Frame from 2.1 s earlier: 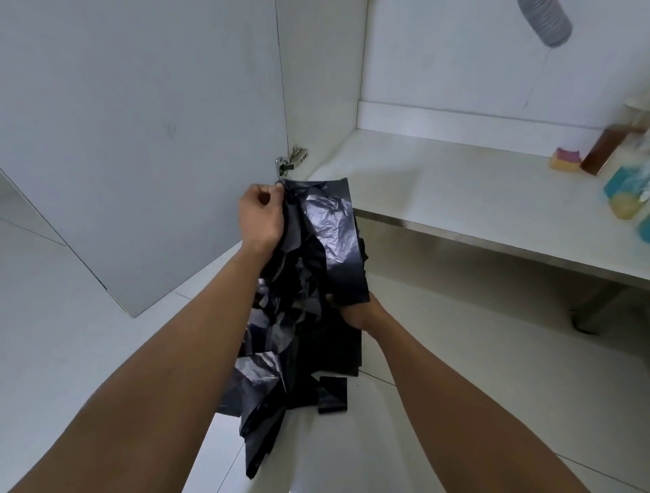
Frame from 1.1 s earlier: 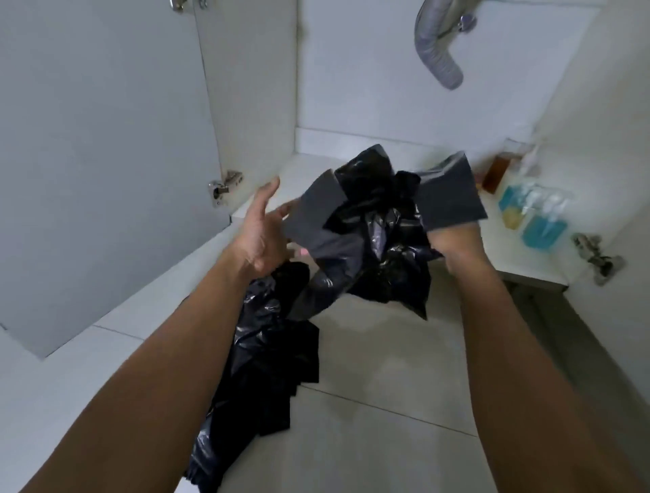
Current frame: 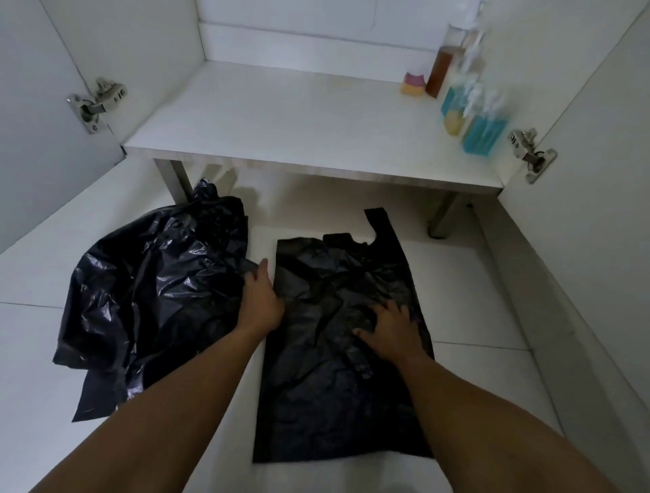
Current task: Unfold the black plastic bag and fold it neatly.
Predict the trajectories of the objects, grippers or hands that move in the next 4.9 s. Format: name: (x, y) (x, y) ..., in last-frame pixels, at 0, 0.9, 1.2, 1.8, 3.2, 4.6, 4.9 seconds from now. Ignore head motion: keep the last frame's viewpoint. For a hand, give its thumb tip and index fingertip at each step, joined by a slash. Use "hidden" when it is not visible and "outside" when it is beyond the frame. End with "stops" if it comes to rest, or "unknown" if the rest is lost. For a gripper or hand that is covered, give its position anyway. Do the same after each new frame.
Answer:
black plastic bag: (340, 351) (337, 324) (337, 315) (339, 313) (338, 333) (347, 320) (339, 328)
left hand: (287, 296)/(268, 262) (314, 236)/(283, 240) (315, 223)/(309, 231) (290, 205)/(277, 183) (329, 372)/(308, 327) (342, 328)/(317, 280) (340, 325)/(317, 280)
right hand: (350, 329)/(368, 304) (341, 324)/(355, 304) (341, 324)/(356, 303) (342, 324)/(356, 304) (434, 355)/(449, 344) (375, 291)/(380, 273) (358, 331)/(360, 327)

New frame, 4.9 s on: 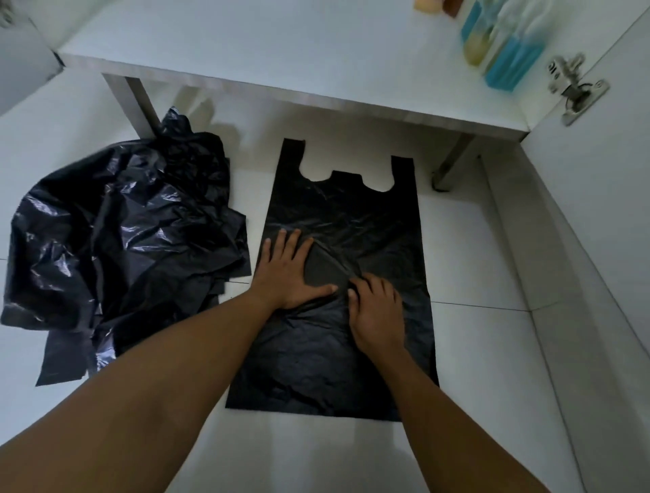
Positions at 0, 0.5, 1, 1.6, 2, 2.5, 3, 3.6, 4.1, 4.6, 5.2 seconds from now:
black plastic bag: (338, 290) (340, 285) (297, 161) (297, 161) (297, 161) (297, 161) (297, 161) (297, 161) (297, 161) hidden hidden
black plastic bag: hidden hidden (128, 240) (75, 190) (67, 147) (284, 150) (349, 298) (346, 299) (344, 297) (340, 285) (344, 278)
left hand: (336, 284)/(310, 235) (206, 217)/(170, 186) (15, 267)/(28, 266) (16, 166)/(36, 177) (38, 111)/(70, 137) (65, 27)/(75, 77) (311, 213)/(313, 231) (307, 255)/(283, 192) (299, 217)/(294, 194) (294, 154)/(293, 139) (287, 142)/(281, 126)
right hand: (355, 291)/(356, 286) (308, 251)/(312, 246) (155, 198)/(161, 185) (70, 77)/(70, 51) (135, 112)/(177, 10) (333, 70)/(327, 73) (402, 237)/(403, 242) (402, 250)/(436, 220) (346, 272)/(360, 257) stops

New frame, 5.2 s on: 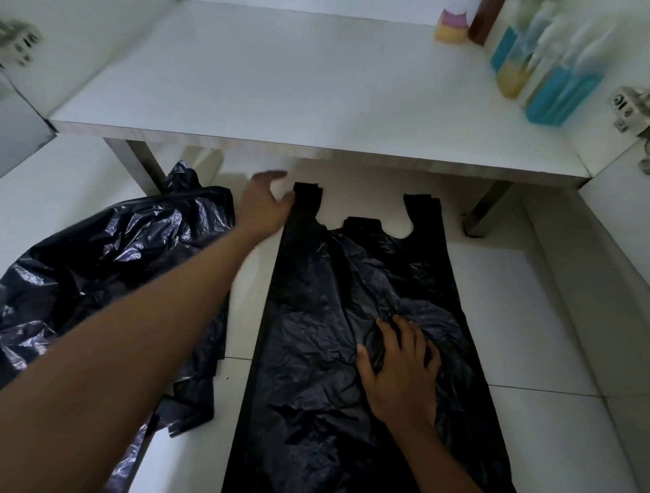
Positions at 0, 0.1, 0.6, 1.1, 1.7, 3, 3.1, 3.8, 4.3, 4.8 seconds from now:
black plastic bag: (361, 351) (360, 376) outside outside outside (354, 406) (356, 387) (352, 375) (354, 370) (346, 455)
left hand: (293, 193)/(286, 176) (319, 260)/(312, 241) (336, 431)/(314, 368) (333, 447)/(316, 384) (334, 492)/(313, 387) (349, 362)/(322, 308) (351, 364)/(324, 307) (355, 376)/(319, 307) stops
right hand: (363, 345)/(380, 324) (362, 345)/(380, 324) (366, 326)/(380, 313) (351, 380)/(360, 352) (355, 431)/(359, 406) (377, 310)/(386, 288) (407, 292)/(419, 271) (358, 270)/(360, 257) (355, 228)/(362, 208) (379, 373)/(386, 354)

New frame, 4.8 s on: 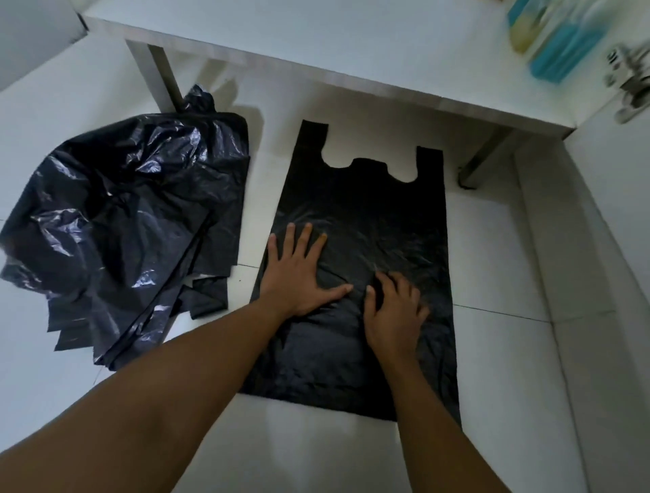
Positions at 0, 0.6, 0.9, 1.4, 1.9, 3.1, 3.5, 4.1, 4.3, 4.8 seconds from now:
black plastic bag: (357, 280) (355, 308) (350, 322) (234, 332) (234, 332) (234, 332) (234, 332) (234, 332) (234, 332) hidden
black plastic bag: hidden hidden hidden (130, 240) (98, 234) outside (375, 24) (359, 218) (347, 256) (348, 286)
left hand: (351, 284)/(322, 231) (329, 331)/(311, 289) (326, 328)/(310, 279) (76, 206)/(44, 197) outside/(8, 186) (120, 63)/outside outside (226, 79)/(273, 131) (238, 119)/(271, 191) (297, 231)/(302, 240)
right hand: (371, 289)/(378, 276) (371, 288)/(379, 276) (378, 278)/(384, 269) (177, 255)/(183, 240) (165, 207)/(158, 196) unknown

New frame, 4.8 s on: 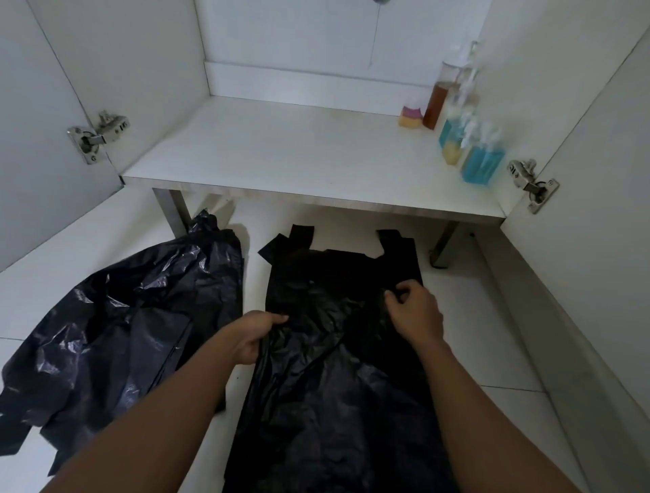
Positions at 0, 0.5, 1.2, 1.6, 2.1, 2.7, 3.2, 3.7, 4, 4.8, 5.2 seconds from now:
black plastic bag: (340, 371) (345, 374) (340, 375) (342, 371) (345, 375) (342, 379) (350, 374) (353, 370) (353, 371) (353, 375) (347, 377)
left hand: (289, 322)/(295, 330) (280, 325)/(274, 308) (312, 433)/(298, 367) (316, 441)/(300, 375) (335, 446)/(314, 380) (348, 390)/(317, 372) (340, 341)/(320, 311) (341, 337)/(320, 307) (342, 339)/(321, 309) (348, 350)/(319, 304) (348, 349)/(319, 302)
right hand: (386, 291)/(397, 286) (349, 363)/(373, 334) (337, 378)/(360, 350) (339, 382)/(361, 353) (340, 387)/(363, 357) (398, 342)/(416, 330) (357, 276)/(356, 258) (353, 267)/(359, 263) (348, 262)/(351, 244) (339, 261)/(340, 264) (301, 254)/(297, 238)

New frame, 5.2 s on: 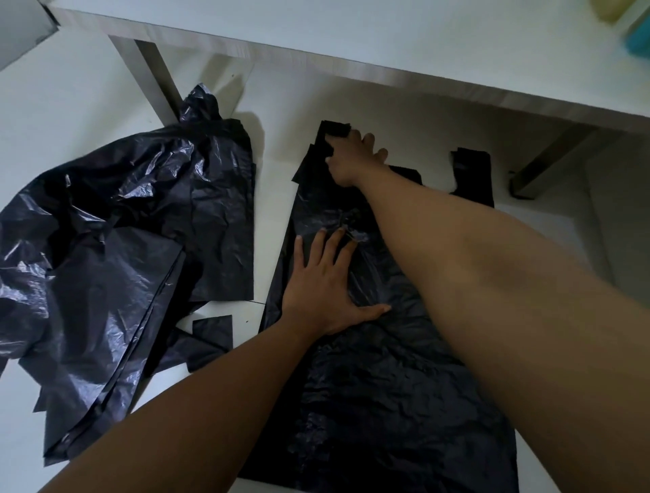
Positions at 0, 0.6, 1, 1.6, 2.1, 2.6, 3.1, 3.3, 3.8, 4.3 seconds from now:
left hand: (390, 304)/(354, 236) (389, 303)/(353, 237) (389, 304)/(353, 237) (392, 311)/(356, 238) (392, 310)/(354, 238) (376, 282)/(348, 230) (347, 411)/(338, 344) (349, 411)/(337, 343) (354, 419)/(342, 337) (360, 438)/(346, 347)
right hand: (333, 165)/(329, 140) (326, 137)/(322, 127) (342, 144)/(340, 120) (441, 212)/(448, 192) (429, 251)/(432, 236) (398, 361)/(397, 345) (376, 385)/(372, 366) (444, 397)/(442, 375) (422, 355)/(420, 339) (417, 360)/(418, 342)

